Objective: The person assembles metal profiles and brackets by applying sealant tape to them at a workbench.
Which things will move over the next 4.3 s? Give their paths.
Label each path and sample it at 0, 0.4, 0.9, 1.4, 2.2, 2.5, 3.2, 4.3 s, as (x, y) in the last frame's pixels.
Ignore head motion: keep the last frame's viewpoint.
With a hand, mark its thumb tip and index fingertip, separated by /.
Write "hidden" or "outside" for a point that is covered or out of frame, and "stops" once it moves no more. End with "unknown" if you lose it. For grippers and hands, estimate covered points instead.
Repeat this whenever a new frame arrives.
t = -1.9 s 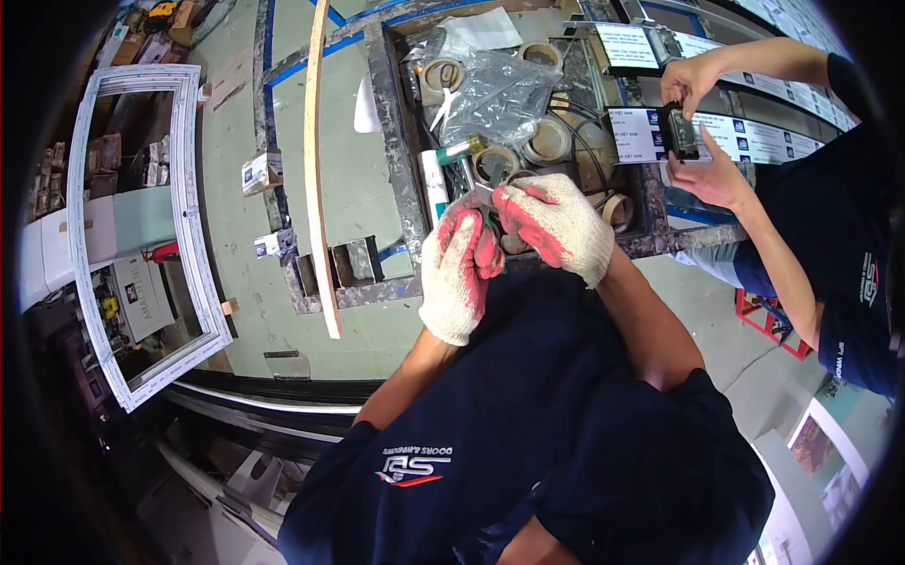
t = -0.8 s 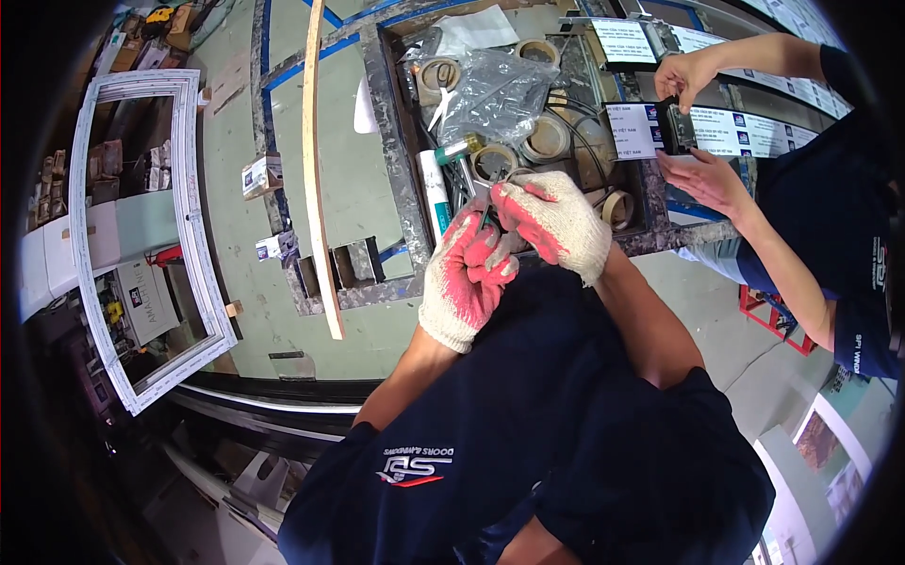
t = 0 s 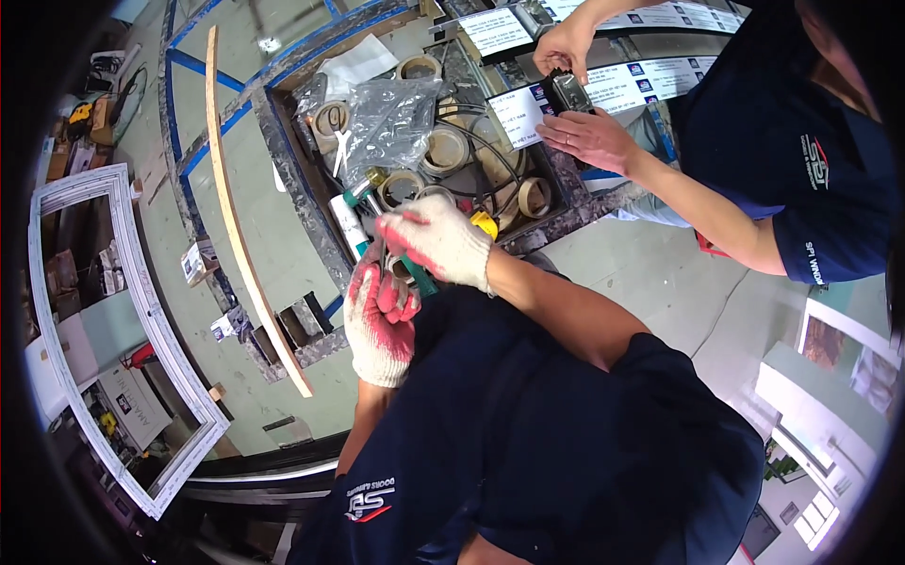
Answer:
small steel utility blade: (372, 223) (374, 250) (464, 203) (523, 215) (517, 217) (498, 224) (454, 197) (443, 205)
dark grey strip: (385, 254) (389, 273) (397, 259) (417, 209) hidden hidden hidden hidden
dark grey strip: hidden hidden hidden hidden hidden (442, 195) (432, 210) (448, 207)
left hand: (367, 265)/(383, 243) (368, 276)/(381, 259) (394, 278)/(400, 267) (425, 212)/(411, 204) (470, 183)/(457, 181) (441, 209)/(443, 199) (421, 217)/(427, 194) (437, 224)/(447, 188)
right hand: (381, 221)/(392, 250) (384, 246)/(390, 271) (478, 200)/(476, 217) (533, 213)/(532, 239) (528, 221)/(527, 248) (505, 225)/(507, 253) (472, 211)/(460, 227) (464, 205)/(467, 238)

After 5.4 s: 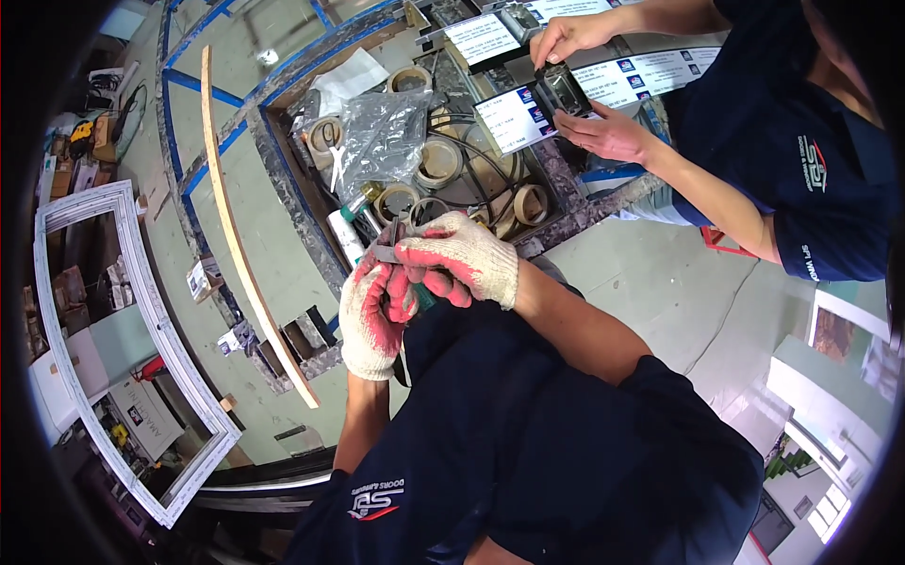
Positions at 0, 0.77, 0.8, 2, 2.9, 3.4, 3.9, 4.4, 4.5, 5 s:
small steel utility blade: (386, 254) (400, 228) (404, 215) (386, 253) (418, 168) (379, 233) (401, 194) (383, 248) stops
dark grey strip: (393, 243) (406, 247) (408, 244) (397, 243) (401, 255) (389, 255) (388, 255) (389, 267) (397, 275) (390, 263)
left hand: (379, 261)/(391, 233) (393, 263)/(411, 236) (395, 265)/(413, 238) (383, 259)/(393, 233) (382, 274)/(396, 247) (371, 267)/(382, 250) (370, 275)/(387, 246) (379, 278)/(388, 250) stops
right hand: (403, 248)/(419, 277) (418, 219)/(421, 245) (423, 211)/(426, 238) (401, 247)/(414, 274) (426, 178)/(427, 203) (398, 227)/(409, 251) (419, 190)/(428, 219) (404, 233)/(415, 262) (394, 252)/(401, 275) (397, 248)/(403, 270)

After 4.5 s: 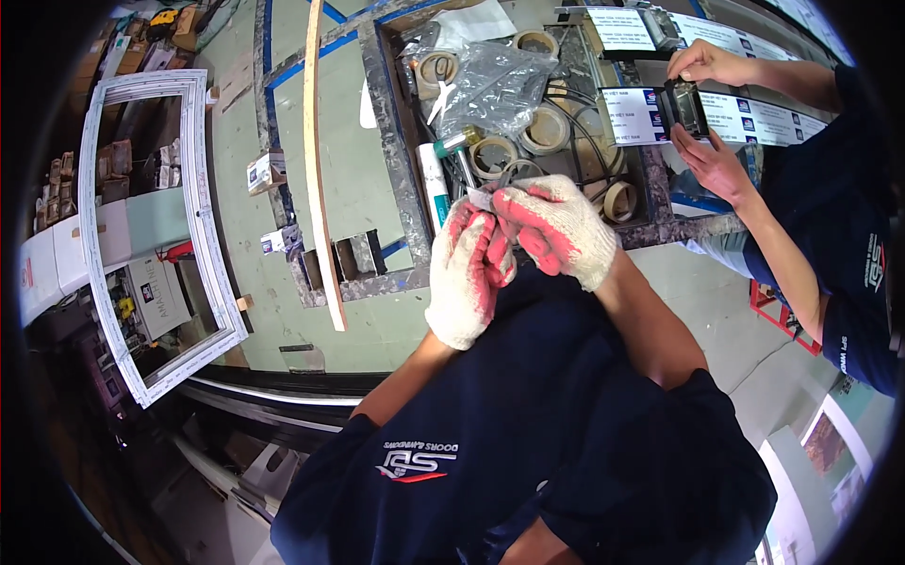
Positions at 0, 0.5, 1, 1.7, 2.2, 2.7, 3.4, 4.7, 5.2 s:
small steel utility blade: (482, 199) (490, 194) (526, 138) (538, 125) (542, 181) (630, 223) (626, 229) (565, 169) (582, 190)
dark grey strip: (495, 220) (495, 206) (501, 199) (499, 195) (509, 201) (517, 178) hidden hidden hidden
bunch of dark grey strips: hidden hidden hidden hidden hidden hidden hidden (498, 156) (454, 179)
left hand: (478, 213)/(493, 198) (473, 211)/(491, 197) (474, 217)/(500, 195) (488, 223)/(487, 200) (496, 232)/(486, 222) (523, 191)/(519, 173) (554, 185)/(551, 182) (478, 156)/(508, 140) (448, 174)/(462, 164)
right hand: (502, 196)/(500, 222) (509, 193)/(505, 217) (544, 142)/(540, 175) (544, 132)/(540, 164) (557, 191)/(550, 221) (636, 233)/(623, 254) (633, 239)/(619, 259) (570, 187)/(559, 187) (579, 187)/(586, 186)

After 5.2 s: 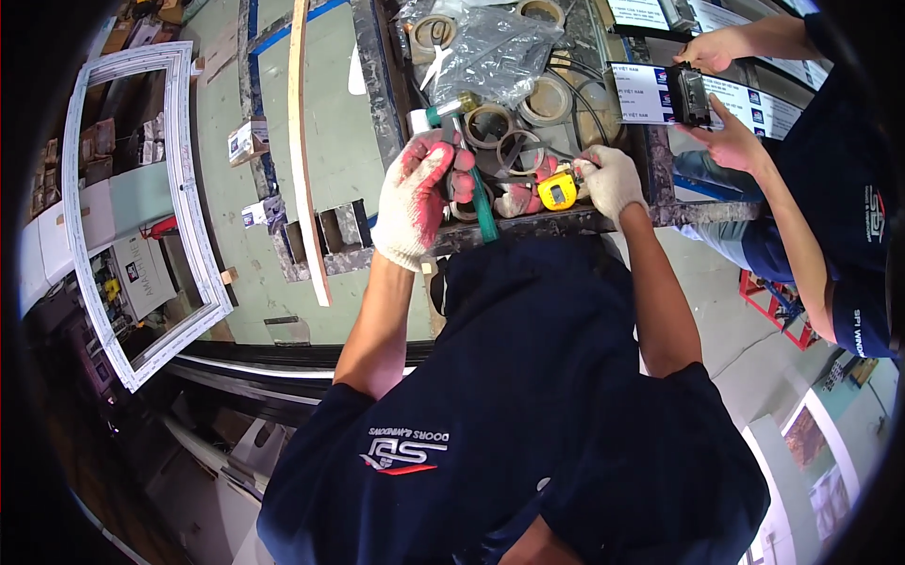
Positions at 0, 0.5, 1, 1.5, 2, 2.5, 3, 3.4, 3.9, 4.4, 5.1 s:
small steel utility blade: (581, 165) (599, 175) (599, 221) hidden hidden hidden hidden hidden hidden hidden hidden
bunch of dark grey strips: (448, 148) (424, 178) (418, 177) (400, 188) (435, 194) (482, 183) (482, 199) (450, 220) (437, 206) (474, 202) (419, 199)
left hand: (442, 143)/(458, 132) (409, 166)/(434, 157) (406, 164)/(430, 157) (392, 171)/(413, 162) (417, 184)/(439, 172) (469, 172)/(485, 164) (468, 186)/(488, 183) (443, 197)/(462, 195) (423, 191)/(446, 183) (464, 185)/(492, 186) (409, 183)/(431, 176)
right hand: (578, 161)/(586, 161) (596, 163)/(603, 167) (616, 211)/(611, 223) (600, 204)/(609, 219) (515, 149)/(524, 161) (494, 185)/(493, 196) (488, 197)/(503, 196) (534, 153)/(552, 145) (543, 167)/(545, 165) (487, 179)/(486, 150) (528, 148)/(537, 140)

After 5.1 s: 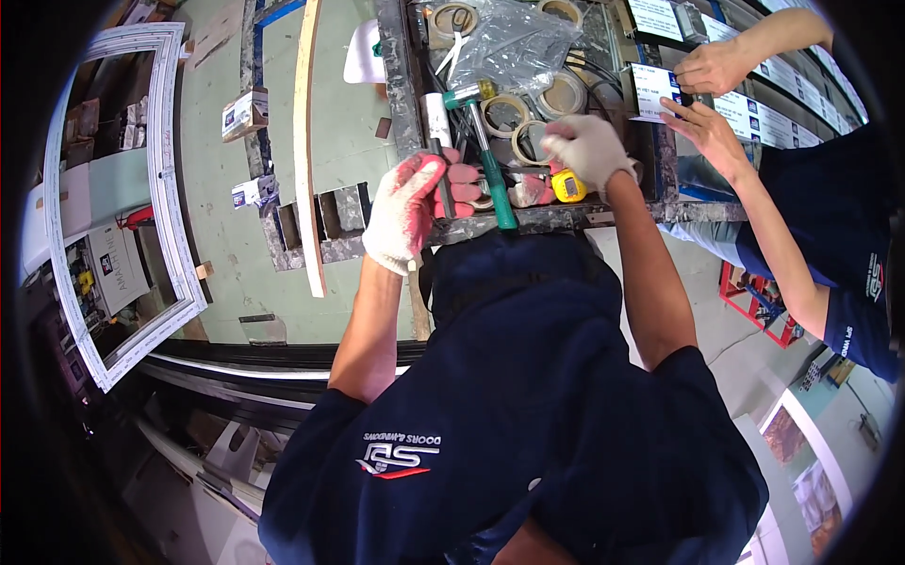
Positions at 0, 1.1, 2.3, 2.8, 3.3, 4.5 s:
bunch of dark grey strips: (443, 179) (455, 129) (520, 165) (510, 203) (506, 234) (578, 184)
left hand: (436, 160)/(455, 157) (454, 119)/(473, 110) (521, 148)/(533, 152) (514, 205)/(522, 189) (509, 231)/(523, 225) (549, 203)/(576, 169)
right hand: (548, 139)/(554, 133) (567, 117)/(549, 111) (514, 221)/(521, 99) (522, 222)/(523, 155) (532, 218)/(522, 190) (597, 186)/(586, 177)

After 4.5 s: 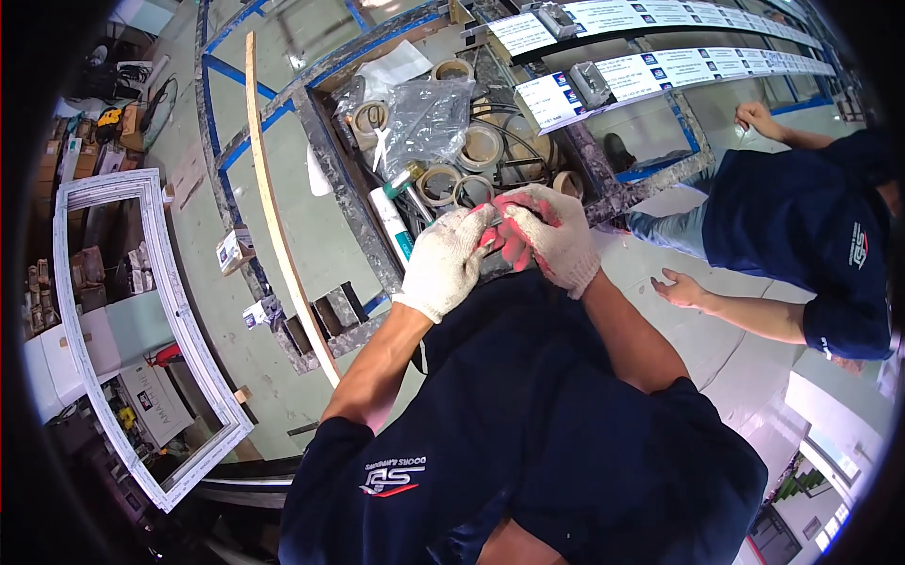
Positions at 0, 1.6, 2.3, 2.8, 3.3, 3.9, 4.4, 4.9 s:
bunch of dark grey strips: (495, 220) (581, 220) (541, 216) (548, 237) (552, 241) (460, 250) (409, 234) (408, 212)
left hand: (480, 246)/(488, 208) (589, 216)/(591, 222) (555, 228)/(552, 233) (549, 233)/(558, 233) (558, 228)/(565, 230) (458, 251)/(461, 238) (405, 247)/(414, 244) (396, 220)/(408, 212)
right hand: (508, 215)/(499, 211) (587, 195)/(565, 194) (544, 207)/(533, 206) (558, 205)/(543, 210) (570, 213)/(557, 212) (586, 164)/(581, 166) (486, 217)/(493, 215) (497, 207)/(495, 206)

